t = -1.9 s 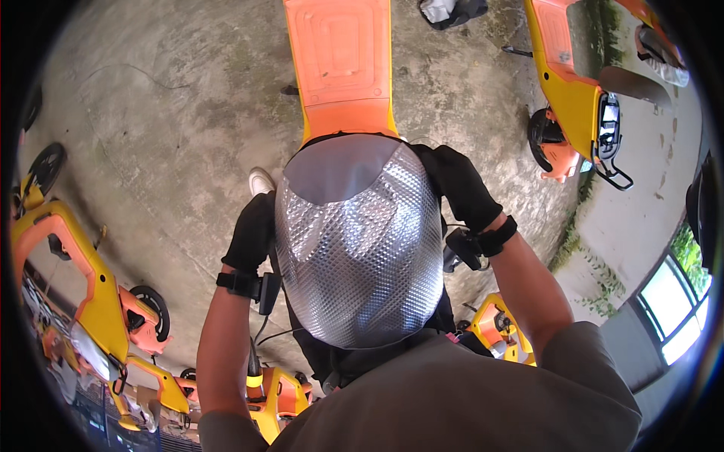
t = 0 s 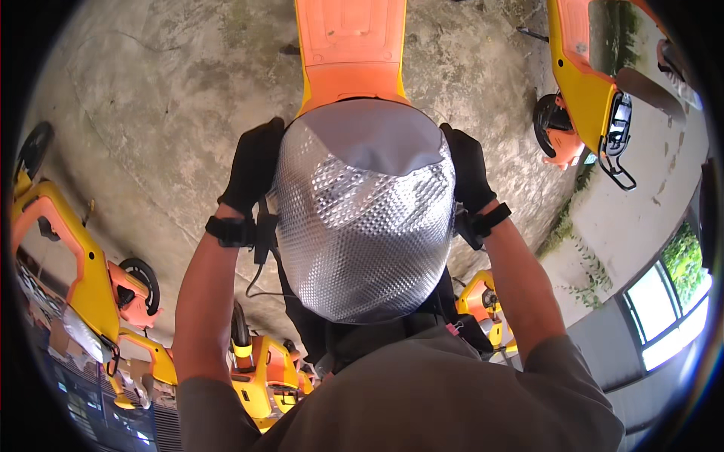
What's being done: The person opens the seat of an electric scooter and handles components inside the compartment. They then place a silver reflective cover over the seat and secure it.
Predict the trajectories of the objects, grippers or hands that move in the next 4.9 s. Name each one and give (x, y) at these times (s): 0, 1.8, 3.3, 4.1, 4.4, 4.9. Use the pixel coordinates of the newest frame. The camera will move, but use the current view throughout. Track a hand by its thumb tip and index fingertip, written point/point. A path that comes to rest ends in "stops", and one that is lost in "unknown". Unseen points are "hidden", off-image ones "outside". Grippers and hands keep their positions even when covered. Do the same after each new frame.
silver and grey reflective seat cover: (364, 210) (360, 206) (374, 288) (532, 140) (554, 274) (510, 272)
hinged scooter seat: hidden hidden (373, 301) (414, 262) (449, 326) (452, 311)
left hand: (283, 135)/(282, 138) (265, 144)/(274, 152) (233, 328)/(200, 285) (242, 351)/(261, 243) (369, 429)/(187, 143) (325, 286)/(158, 209)
right hand: (435, 144)/(442, 141) (432, 128)/(428, 130) (516, 272)/(505, 217) (612, 261)/(529, 181) (494, 365)/(527, 230) (461, 349)/(493, 335)

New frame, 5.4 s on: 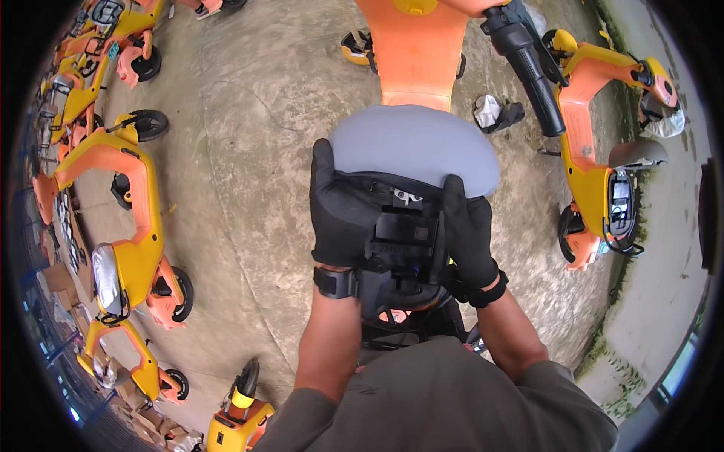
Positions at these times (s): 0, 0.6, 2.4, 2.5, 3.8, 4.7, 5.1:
silver and grey reflective seat cover: (409, 147) (412, 146) (395, 137) (399, 136) (419, 134) (464, 153) (460, 151)
hinged scooter seat: (405, 172) (411, 174) (434, 160) (436, 159) (418, 162) (450, 168) (448, 167)
left hand: (319, 149)/(364, 130) (331, 159)/(372, 143) (354, 172)/(365, 165) (360, 172)/(370, 171) (355, 167)/(333, 125) (418, 147)/(466, 111) (412, 132)/(454, 98)
right hand: (446, 183)/(435, 175) (421, 169)/(425, 164) (347, 159)/(352, 170) (351, 159)/(357, 171) (363, 200)/(358, 186) (479, 155)/(453, 160) (452, 184)/(450, 160)

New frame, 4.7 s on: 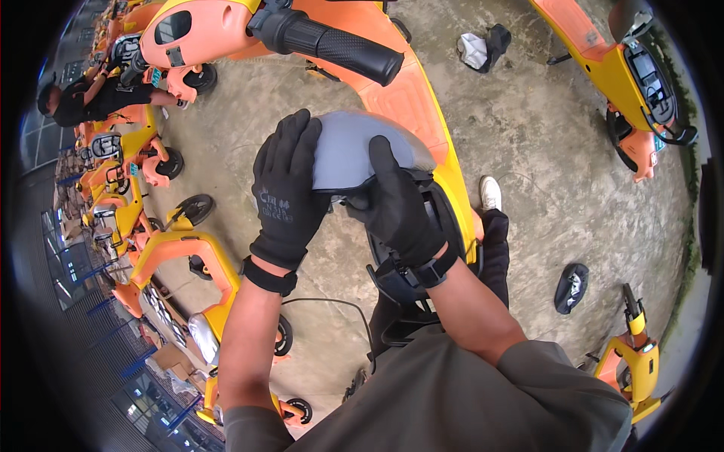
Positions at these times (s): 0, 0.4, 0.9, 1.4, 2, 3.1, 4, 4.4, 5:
silver and grey reflective seat cover: (360, 149) (363, 146) (382, 147) (396, 151) (392, 147) (294, 171) (439, 83) (428, 77) (417, 83)
hinged scooter seat: (353, 172) (352, 171) (346, 173) (341, 176) (335, 173) (370, 164) (357, 163) stops
left hand: (320, 168)/(322, 118) (313, 157)/(319, 107) (346, 178)/(353, 120) (335, 154)/(380, 113) (330, 134)/(369, 103) (373, 129)/(398, 100) (375, 179)/(376, 176) (384, 179)/(381, 185) (365, 185)/(370, 181)
right hand: (379, 140)/(353, 162) (364, 185)/(360, 160) (423, 173)/(393, 177) (423, 160)/(406, 153) (427, 173)/(409, 183) (419, 213)/(424, 206) (440, 170)/(449, 166) (444, 170)/(446, 163) (442, 168)/(452, 171)

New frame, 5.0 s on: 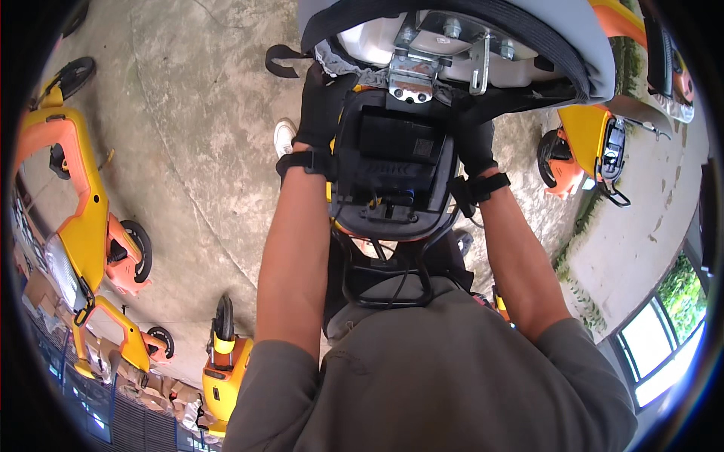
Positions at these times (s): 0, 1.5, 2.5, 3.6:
silver and grey reflective seat cover: (498, 18) (508, 17) outside (496, 6)
left hand: (349, 74)/(350, 72) (340, 83)/(337, 92) (370, 90)/(370, 79) (355, 118)/(356, 96)
right hand: (450, 102)/(454, 109) (444, 108)/(447, 96) (391, 83)/(387, 87) (358, 126)/(359, 117)

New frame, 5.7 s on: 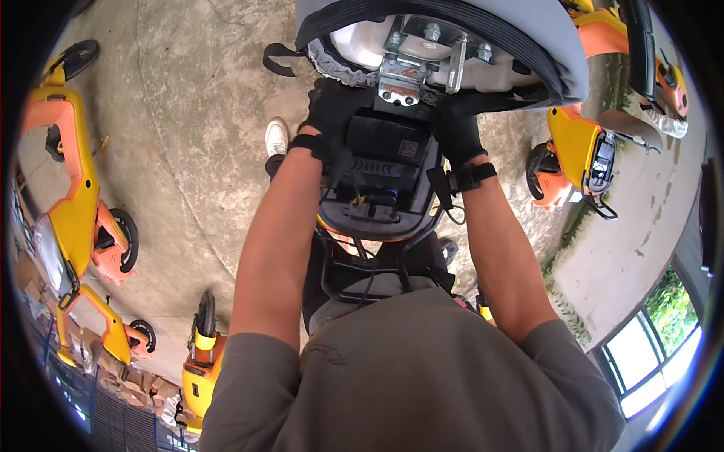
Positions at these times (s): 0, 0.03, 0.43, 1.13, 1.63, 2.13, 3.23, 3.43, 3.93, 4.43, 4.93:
silver and grey reflective seat cover: (475, 17) (478, 17) (473, 20) (524, 50) (510, 26) (462, 11) (453, 14) (448, 15) (441, 17) (446, 11) (426, 24)
left hand: (362, 89)/(350, 78) (364, 87)/(348, 75) (345, 86)/(340, 80) (332, 79)/(326, 72) (336, 75)/(335, 63) (345, 77)/(345, 66) (359, 84)/(352, 75) (354, 85)/(349, 79) (349, 85)/(339, 93) (348, 86)/(337, 89) (328, 89)/(322, 86)
right hand: (430, 107)/(431, 112) (431, 106)/(432, 112) (434, 99)/(430, 107) (437, 99)/(431, 110) (438, 99)/(433, 106) (435, 96)/(430, 97) (436, 109)/(436, 112) (438, 116)/(437, 118) (434, 97)/(431, 108) (437, 111)/(436, 117) (333, 106)/(331, 99)

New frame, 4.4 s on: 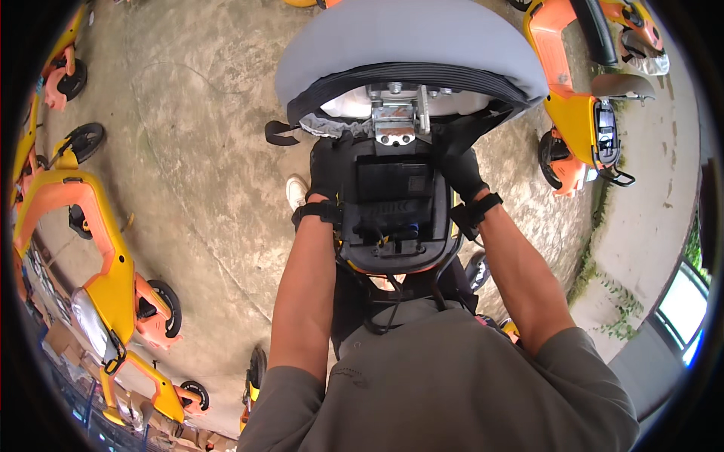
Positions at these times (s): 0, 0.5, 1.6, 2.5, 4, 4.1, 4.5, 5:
silver and grey reflective seat cover: (409, 41) (396, 60) (394, 87) (401, 92) (394, 80) (397, 87) (398, 73) (390, 52)
left hand: (344, 138)/(336, 143) (327, 146)/(321, 144) (322, 157)/(327, 142) (318, 151)/(325, 134) (313, 152)/(310, 147) (323, 148)/(324, 144) (325, 157)/(309, 149) (302, 132)/(291, 115)
right hand: (431, 140)/(432, 145) (335, 162)/(332, 155) (311, 171)/(311, 167) (317, 173)/(320, 167) (323, 144)/(318, 152) (333, 146)/(327, 155) (342, 151)/(335, 160) (434, 173)/(445, 159)

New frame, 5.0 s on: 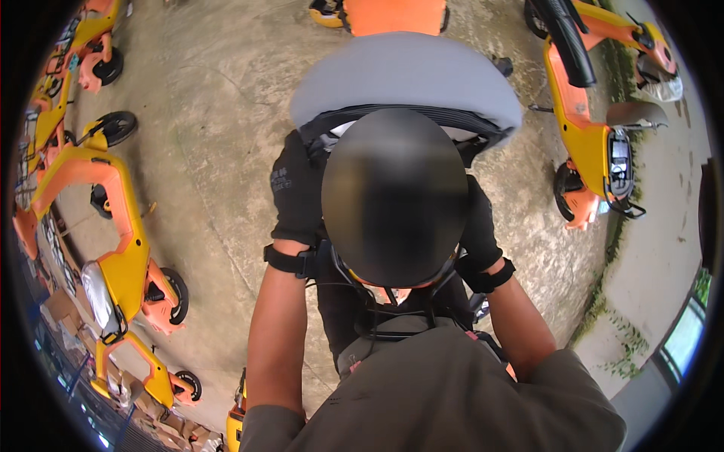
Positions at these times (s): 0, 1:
left hand: (321, 144)/(314, 128) (347, 145)/(334, 155)
right hand: (438, 193)/(451, 181) (474, 156)/(471, 156)

